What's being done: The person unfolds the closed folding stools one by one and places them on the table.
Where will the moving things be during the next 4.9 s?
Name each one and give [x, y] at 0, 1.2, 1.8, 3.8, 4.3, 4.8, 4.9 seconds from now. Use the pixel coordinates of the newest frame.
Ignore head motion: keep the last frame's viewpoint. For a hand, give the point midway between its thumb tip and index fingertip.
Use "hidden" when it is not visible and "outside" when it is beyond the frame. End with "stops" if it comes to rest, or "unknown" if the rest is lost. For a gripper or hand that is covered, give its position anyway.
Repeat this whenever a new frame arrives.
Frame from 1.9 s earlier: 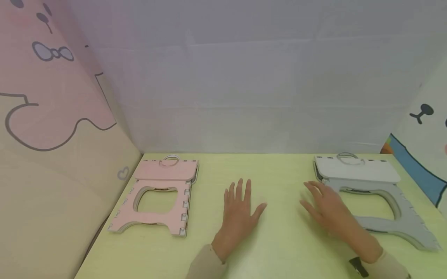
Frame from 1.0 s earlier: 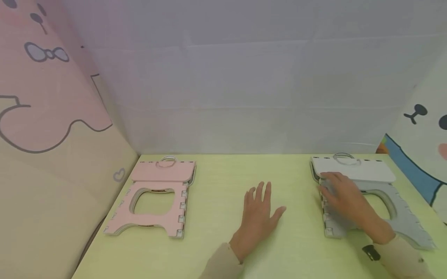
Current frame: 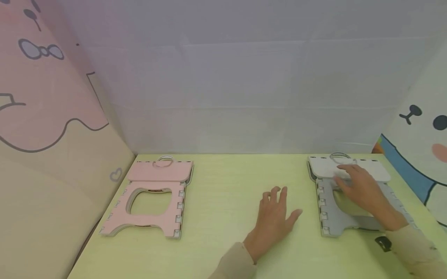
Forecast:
left hand: [291, 199] [312, 203] [326, 210] [336, 225] stops
right hand: [336, 173] [361, 169] [367, 166] [378, 171] unknown

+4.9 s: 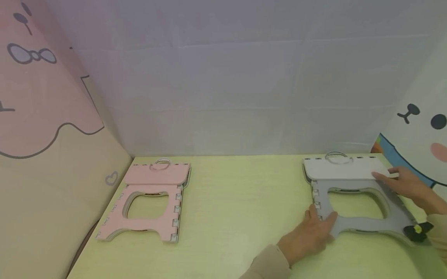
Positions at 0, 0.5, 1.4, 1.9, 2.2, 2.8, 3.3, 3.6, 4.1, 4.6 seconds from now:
grey and white folding stool: [355, 194] [356, 193] [358, 189] [361, 189] [361, 188] [361, 187] [360, 185] stops
left hand: [334, 227] [337, 228] [332, 227] [330, 225] [328, 224] [324, 218] [320, 213] [318, 212] [311, 205] [307, 201]
right hand: [386, 172] [388, 171] [393, 167] [398, 168] [398, 168] [406, 168] [407, 168] [409, 169] [399, 170] [399, 174]

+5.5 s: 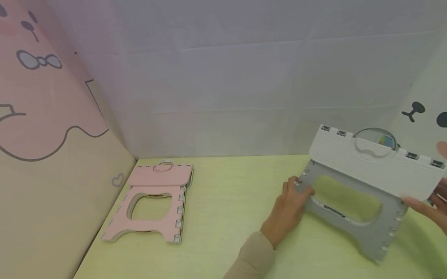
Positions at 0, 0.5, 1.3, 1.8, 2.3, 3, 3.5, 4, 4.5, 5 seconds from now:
grey and white folding stool: [361, 185] [359, 185] [354, 185] [351, 185] [347, 185] [342, 186] [336, 187] [332, 186] [329, 185] [324, 185]
left hand: [306, 197] [303, 195] [300, 191] [299, 190] [296, 189] [294, 189] [291, 189] [288, 189] stops

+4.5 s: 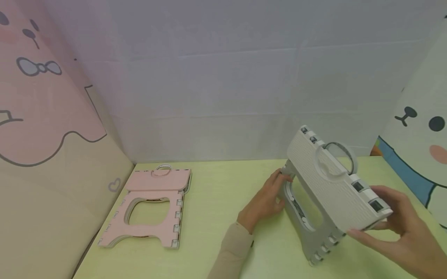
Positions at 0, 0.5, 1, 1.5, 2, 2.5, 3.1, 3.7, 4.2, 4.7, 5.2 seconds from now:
grey and white folding stool: [324, 188] [319, 188] [319, 188] [315, 187] [315, 187] [313, 188] [307, 187] [304, 187] [300, 185] stops
left hand: [285, 190] [285, 189] [286, 188] [285, 188] [286, 191] [292, 206] [298, 223] [305, 237] [302, 234] [299, 232] [296, 233]
right hand: [357, 208] [345, 207] [339, 204] [336, 202] [337, 202] [335, 204] [327, 204] [320, 205] [315, 205] [310, 211] [303, 212]

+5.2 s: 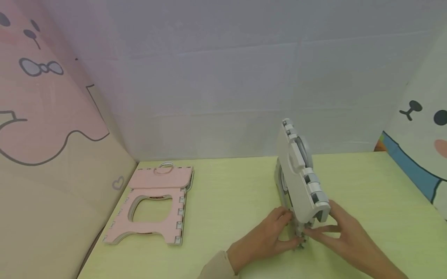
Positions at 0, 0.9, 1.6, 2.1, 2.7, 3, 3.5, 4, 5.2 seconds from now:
left hand: [299, 229] [297, 229] [297, 227] [294, 226] [292, 225] [291, 225] [288, 225] [286, 224] [279, 223]
right hand: [306, 209] [300, 219] [301, 220] [303, 220] [307, 219] [308, 220] [310, 219] [313, 218] [318, 218]

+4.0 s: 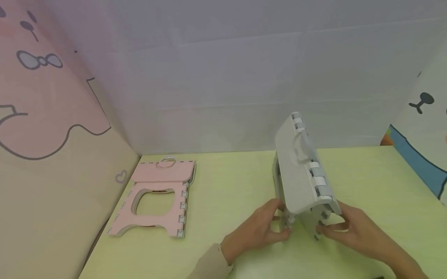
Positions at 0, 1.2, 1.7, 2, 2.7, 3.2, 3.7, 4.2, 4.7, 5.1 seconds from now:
left hand: [287, 220] [281, 218] [279, 217] [278, 218] [275, 217] [274, 216] [272, 216] [273, 216] [274, 213] [269, 210]
right hand: [315, 214] [321, 215] [323, 213] [324, 214] [326, 213] [327, 213] [329, 212] [327, 212] [330, 206] [335, 207]

